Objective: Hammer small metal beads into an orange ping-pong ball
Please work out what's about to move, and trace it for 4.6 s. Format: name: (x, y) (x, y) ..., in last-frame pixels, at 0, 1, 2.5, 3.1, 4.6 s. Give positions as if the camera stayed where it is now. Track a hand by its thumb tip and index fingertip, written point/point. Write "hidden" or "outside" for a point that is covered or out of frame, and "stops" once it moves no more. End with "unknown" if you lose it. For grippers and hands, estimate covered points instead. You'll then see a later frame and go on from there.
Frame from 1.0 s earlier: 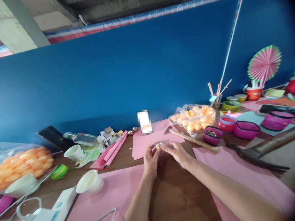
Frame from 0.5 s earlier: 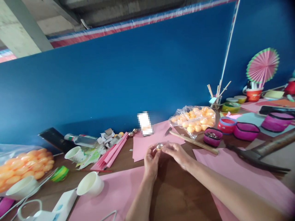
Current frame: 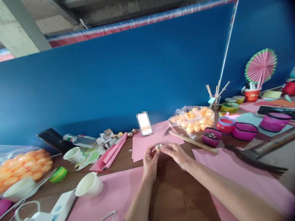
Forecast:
orange ping-pong ball studded with metal beads: (158, 147) (158, 147) (159, 147) (159, 147) (147, 146)
left hand: (159, 150)/(156, 145) (159, 150)/(156, 145) (160, 151)/(158, 145) (157, 150)/(156, 146) (145, 147)/(143, 143)
right hand: (163, 149)/(161, 150) (163, 149)/(161, 149) (165, 148)/(166, 150) (163, 149)/(162, 144) (185, 137)/(181, 136)

